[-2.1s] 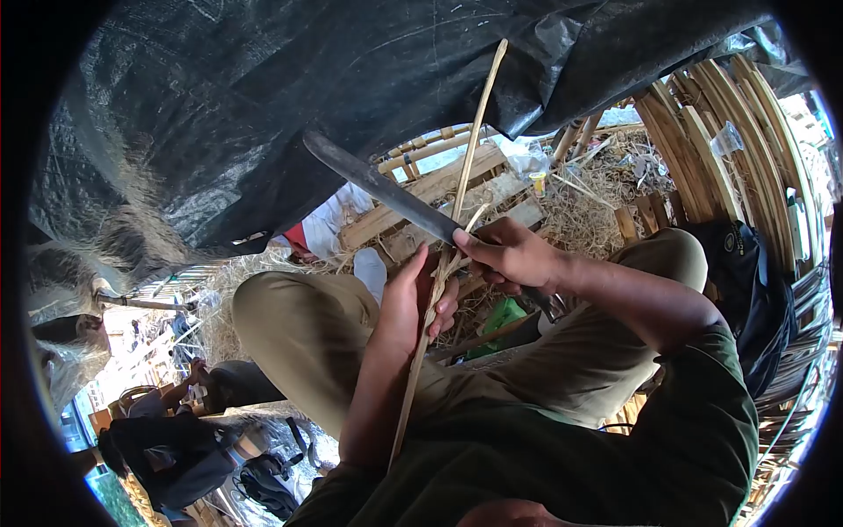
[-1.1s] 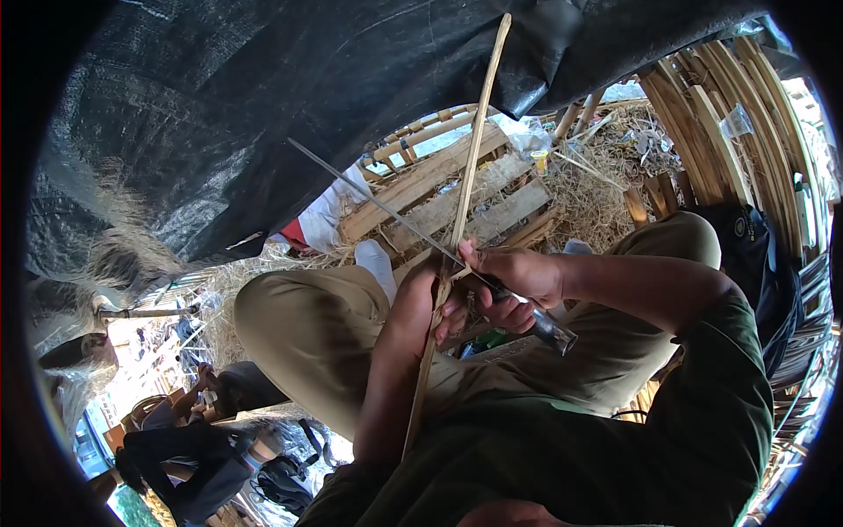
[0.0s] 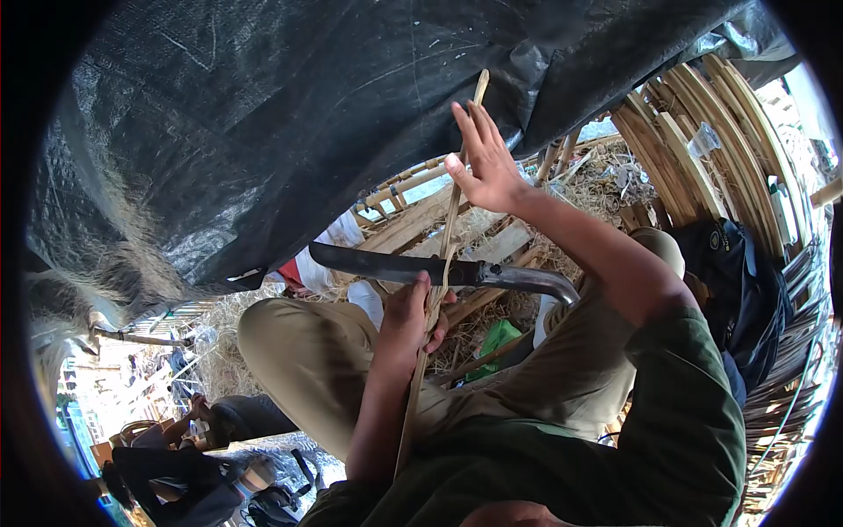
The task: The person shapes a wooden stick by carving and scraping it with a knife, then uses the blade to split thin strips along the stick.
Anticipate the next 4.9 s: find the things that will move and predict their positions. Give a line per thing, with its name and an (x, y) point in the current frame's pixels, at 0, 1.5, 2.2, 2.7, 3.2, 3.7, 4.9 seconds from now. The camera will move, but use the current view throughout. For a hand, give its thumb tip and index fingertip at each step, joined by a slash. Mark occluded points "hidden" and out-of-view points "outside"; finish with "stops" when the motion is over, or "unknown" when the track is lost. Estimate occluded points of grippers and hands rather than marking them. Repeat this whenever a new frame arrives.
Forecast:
long thin wooden stick: (441, 263) (442, 259) (440, 266) (447, 260) (448, 259) (451, 266) (463, 265)
left hand: (419, 272)/(443, 292) (419, 272)/(446, 293) (420, 268)/(446, 286) (445, 287)/(450, 290) (447, 287)/(448, 278) (435, 288)/(431, 261) (442, 275)/(424, 258)
right hand: (446, 157)/(466, 109) (542, 127)/(455, 151) (459, 256)/(484, 263) (455, 273)/(464, 302) (449, 268)/(475, 305) (446, 272)/(480, 315) (462, 276)/(488, 325)

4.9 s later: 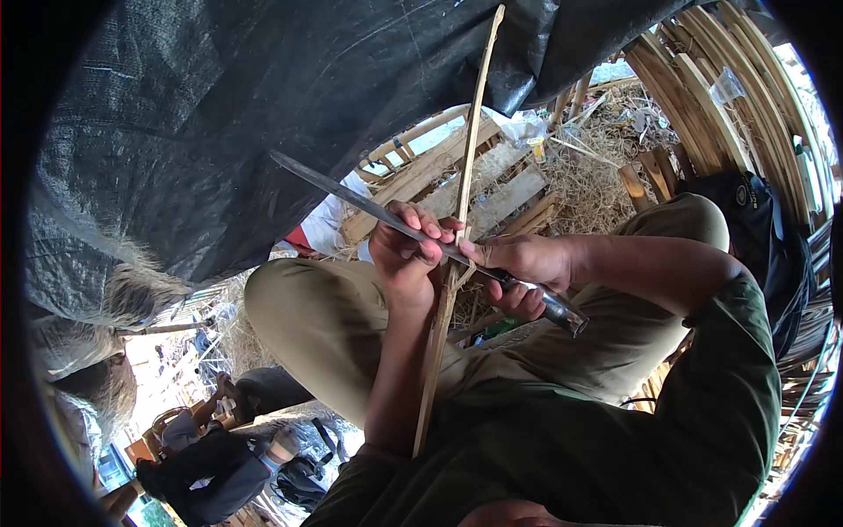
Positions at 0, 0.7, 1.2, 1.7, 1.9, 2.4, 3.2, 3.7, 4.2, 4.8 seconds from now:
long thin wooden stick: (460, 229) (462, 215) (456, 220) (452, 229) (452, 230) (457, 231) (438, 232) (439, 231) (439, 234) (432, 239)
machete knife: (427, 241) (441, 222) (469, 199) (506, 64) (491, 93) (471, 121) (441, 131) (417, 191) (436, 145) (418, 180)
left hand: (434, 244)/(415, 223) (429, 232)/(476, 264) (435, 232)/(461, 269) (443, 238)/(454, 268) (446, 245)/(456, 267) (467, 272)/(465, 271) (456, 282)/(445, 293) (459, 278)/(450, 285) (424, 258)/(445, 276) (415, 257)/(431, 283)
right hand: (463, 240)/(495, 293) (465, 222)/(494, 284) (508, 200)/(532, 246) (535, 114)/(563, 130) (516, 155)/(554, 148) (503, 134)/(531, 146) (477, 143)/(499, 150) (466, 189)/(488, 192) (468, 158)/(490, 163) (456, 181)/(479, 186)

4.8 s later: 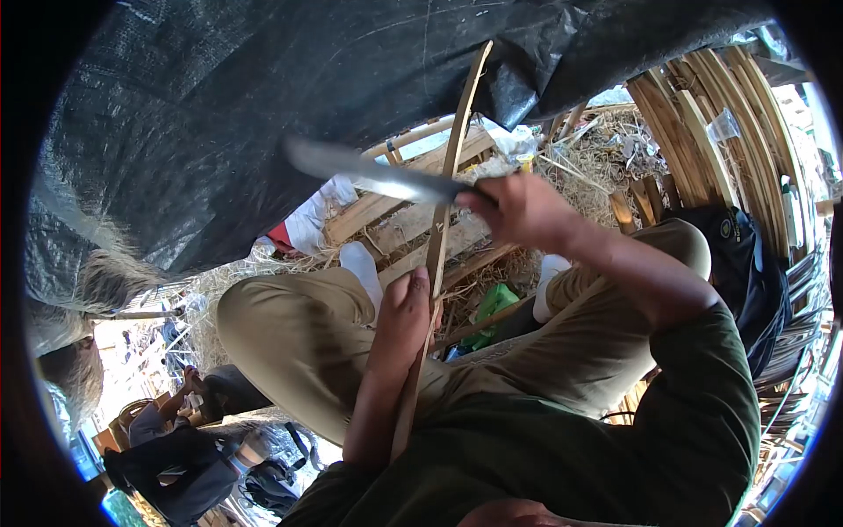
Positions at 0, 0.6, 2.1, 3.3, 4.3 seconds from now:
long thin wooden stick: (437, 250) (436, 256) (453, 254) (454, 246) (440, 248)
machete knife: (429, 188) (416, 218) (518, 169) (470, 131) (457, 147)
left hand: (420, 267)/(432, 295) (421, 270)/(433, 296) (441, 264)/(460, 283) (438, 276)/(448, 301) (428, 277)/(439, 301)
right hand: (470, 194)/(489, 201) (462, 217)/(482, 221) (532, 206)/(560, 270) (492, 155)/(513, 163) (477, 182)/(495, 185)

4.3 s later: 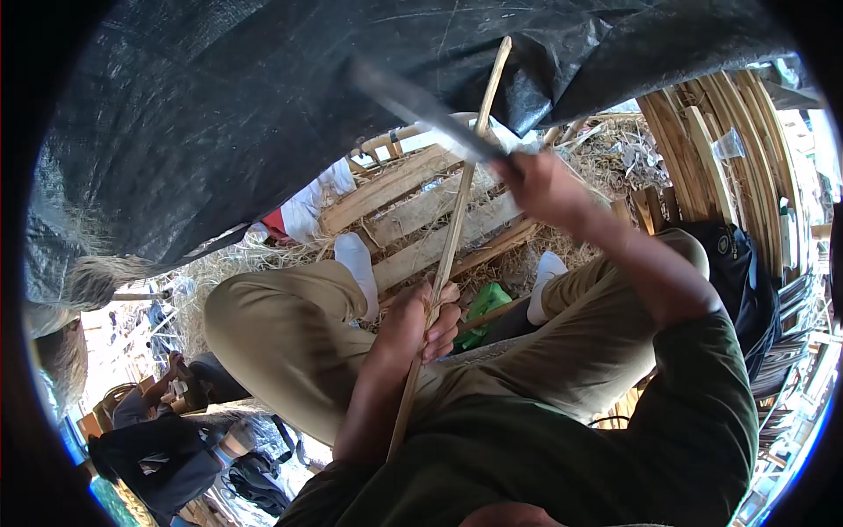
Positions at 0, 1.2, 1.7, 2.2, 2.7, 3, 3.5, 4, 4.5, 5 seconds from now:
machete knife: (472, 144) (474, 138) (443, 185) (485, 130) (433, 199) (438, 195) (453, 176) (471, 158) (436, 199) (444, 194)
right hand: (490, 182)/(507, 186) (506, 158)/(517, 167) (485, 192)/(498, 196) (506, 156)/(518, 169) (474, 201)/(492, 208) (478, 202)/(494, 209) (487, 190)/(502, 202) (489, 200)/(501, 202) (467, 217)/(486, 224) (464, 220)/(488, 235)

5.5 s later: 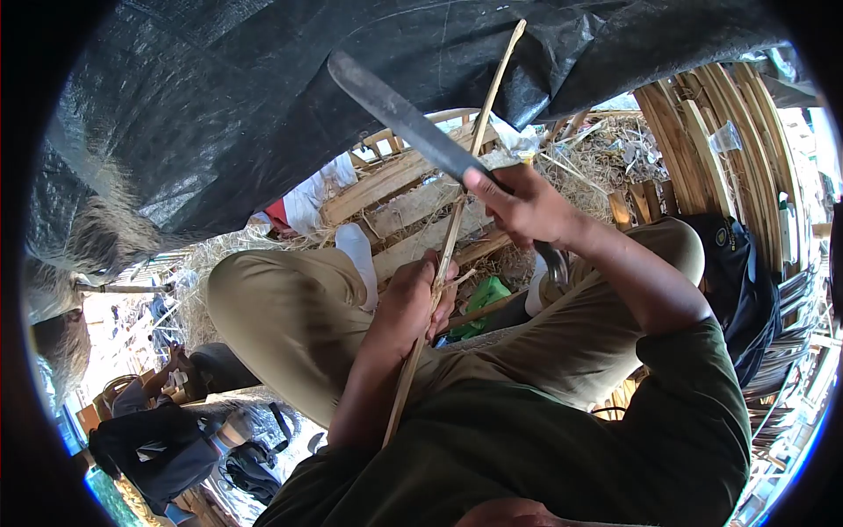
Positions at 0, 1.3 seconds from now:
machete knife: (450, 158) (534, 130)
left hand: (432, 250)/(451, 280) (454, 245)/(461, 272)
right hand: (467, 177)/(493, 211) (555, 164)/(554, 234)

